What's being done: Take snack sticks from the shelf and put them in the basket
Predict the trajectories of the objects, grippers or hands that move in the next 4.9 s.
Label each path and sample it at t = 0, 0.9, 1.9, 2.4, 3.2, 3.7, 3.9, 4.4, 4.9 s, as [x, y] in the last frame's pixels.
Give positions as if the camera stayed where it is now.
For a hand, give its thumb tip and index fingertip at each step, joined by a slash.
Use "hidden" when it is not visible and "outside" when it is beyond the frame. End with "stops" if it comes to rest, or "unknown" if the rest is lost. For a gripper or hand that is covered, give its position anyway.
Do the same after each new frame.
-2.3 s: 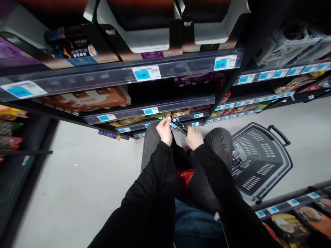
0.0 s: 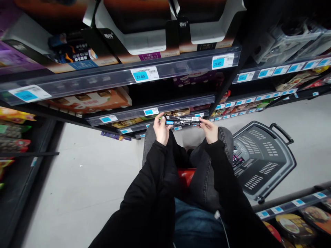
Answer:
bunch of black and blue snack sticks: [183, 121] [186, 127] [189, 128] [190, 129] [193, 144] [192, 143] [194, 143] [190, 134] [182, 126]
left hand: [165, 117]/[164, 113] [179, 128]/[178, 127] [185, 129]/[186, 128] [189, 130]/[188, 129] [198, 141]/[192, 141] [197, 141]/[193, 141] [199, 145]/[193, 143] [191, 130]/[190, 129] [179, 122]/[178, 123]
right hand: [200, 123]/[199, 119] [202, 122]/[202, 124] [198, 125]/[199, 126] [195, 126]/[197, 128] [197, 125]/[198, 124] [192, 130]/[193, 126] [194, 127]/[195, 129] [188, 131]/[190, 128] [186, 133]/[190, 132]

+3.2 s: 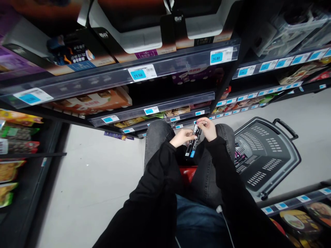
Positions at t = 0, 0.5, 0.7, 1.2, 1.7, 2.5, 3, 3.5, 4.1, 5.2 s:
bunch of black and blue snack sticks: [193, 141] [193, 140] [195, 141] [190, 132] [182, 123] [190, 121] [192, 130] [193, 129] [197, 131] [199, 131]
left hand: [199, 139]/[193, 138] [198, 139]/[194, 138] [199, 142]/[193, 140] [191, 128]/[190, 126] [178, 120]/[177, 121] [182, 124]/[180, 118] [196, 134]/[193, 131] [194, 129]/[192, 133] [199, 134]/[200, 134] [198, 143]/[198, 139]
right hand: [197, 122]/[198, 121] [192, 127]/[193, 124] [194, 124]/[195, 127] [188, 129]/[190, 126] [186, 130]/[190, 130] [204, 117]/[207, 117] [196, 123]/[199, 118] [196, 123]/[201, 119] [206, 119]/[205, 120] [214, 117]/[212, 120]

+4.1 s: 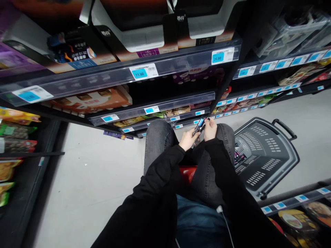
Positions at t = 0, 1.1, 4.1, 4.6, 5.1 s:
bunch of black and blue snack sticks: hidden hidden hidden [58, 29] [156, 87]
left hand: [200, 133]/[200, 133] [199, 143]/[198, 139] [74, 47]/[75, 48] [44, 21]/[42, 22] [153, 99]/[142, 79]
right hand: [207, 119]/[206, 120] [214, 117]/[213, 120] unknown

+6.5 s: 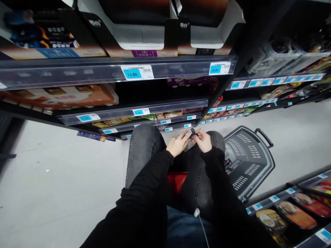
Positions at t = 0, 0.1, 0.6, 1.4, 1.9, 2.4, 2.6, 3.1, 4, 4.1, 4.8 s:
bunch of black and blue snack sticks: [190, 135] [190, 135] [188, 136] [187, 141] [187, 146] [186, 148] [187, 147] [190, 144] [194, 134] stops
left hand: [188, 139]/[190, 132] [188, 140]/[189, 134] [186, 137]/[188, 135] [189, 137]/[188, 139] [193, 142]/[192, 142] [192, 144]/[185, 147] [192, 147]/[189, 145] [191, 147]/[189, 147] [191, 143]/[192, 136] [190, 142]/[192, 135] [189, 140]/[192, 132]
right hand: [193, 135]/[193, 134] [193, 135]/[193, 134] [193, 135]/[192, 134] [194, 135]/[193, 135] [195, 134]/[195, 137] [192, 136]/[192, 137] [192, 134]/[192, 136] [194, 133]/[192, 134] [197, 130]/[199, 127] [195, 131]/[197, 129] [200, 129]/[200, 128]

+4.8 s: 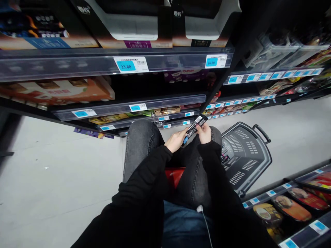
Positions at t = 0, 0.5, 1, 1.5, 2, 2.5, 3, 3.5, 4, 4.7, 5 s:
bunch of black and blue snack sticks: [193, 130] [195, 129] [195, 130] [199, 132] [198, 138] [194, 139] [191, 141] [190, 141] [179, 130] [173, 126] [171, 125]
left hand: [186, 135]/[189, 128] [186, 136]/[188, 131] [191, 140]/[191, 136] [195, 144]/[191, 144] [195, 150]/[190, 149] [193, 143]/[189, 147] [192, 139]/[189, 143] [194, 144]/[189, 144] [182, 128]/[181, 129] [169, 121]/[169, 122] [162, 117]/[163, 118]
right hand: [196, 124]/[197, 123] [199, 123]/[200, 122] [195, 126]/[196, 123] [200, 123]/[199, 125] [206, 122]/[203, 127] [200, 122]/[200, 125] [190, 126]/[191, 127] [192, 126]/[191, 130] [182, 134]/[183, 130] [182, 135]/[183, 133] [182, 135]/[184, 133]

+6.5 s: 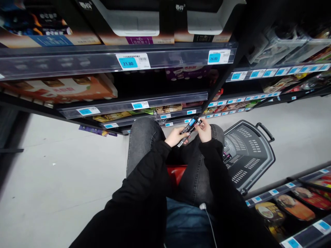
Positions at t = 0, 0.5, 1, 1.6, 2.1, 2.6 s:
bunch of black and blue snack sticks: [189, 131] [191, 132] [188, 131] [193, 130] [195, 128] [231, 166]
left hand: [190, 134]/[188, 133] [193, 136]/[191, 136] [191, 138]/[189, 137] [193, 138]/[191, 135] [189, 135]/[188, 132] [218, 164]/[217, 158]
right hand: [194, 125]/[198, 120] [202, 121]/[200, 122] [195, 125]/[192, 124] [199, 121]/[203, 118] [209, 119]/[213, 120] [252, 175]/[249, 169]

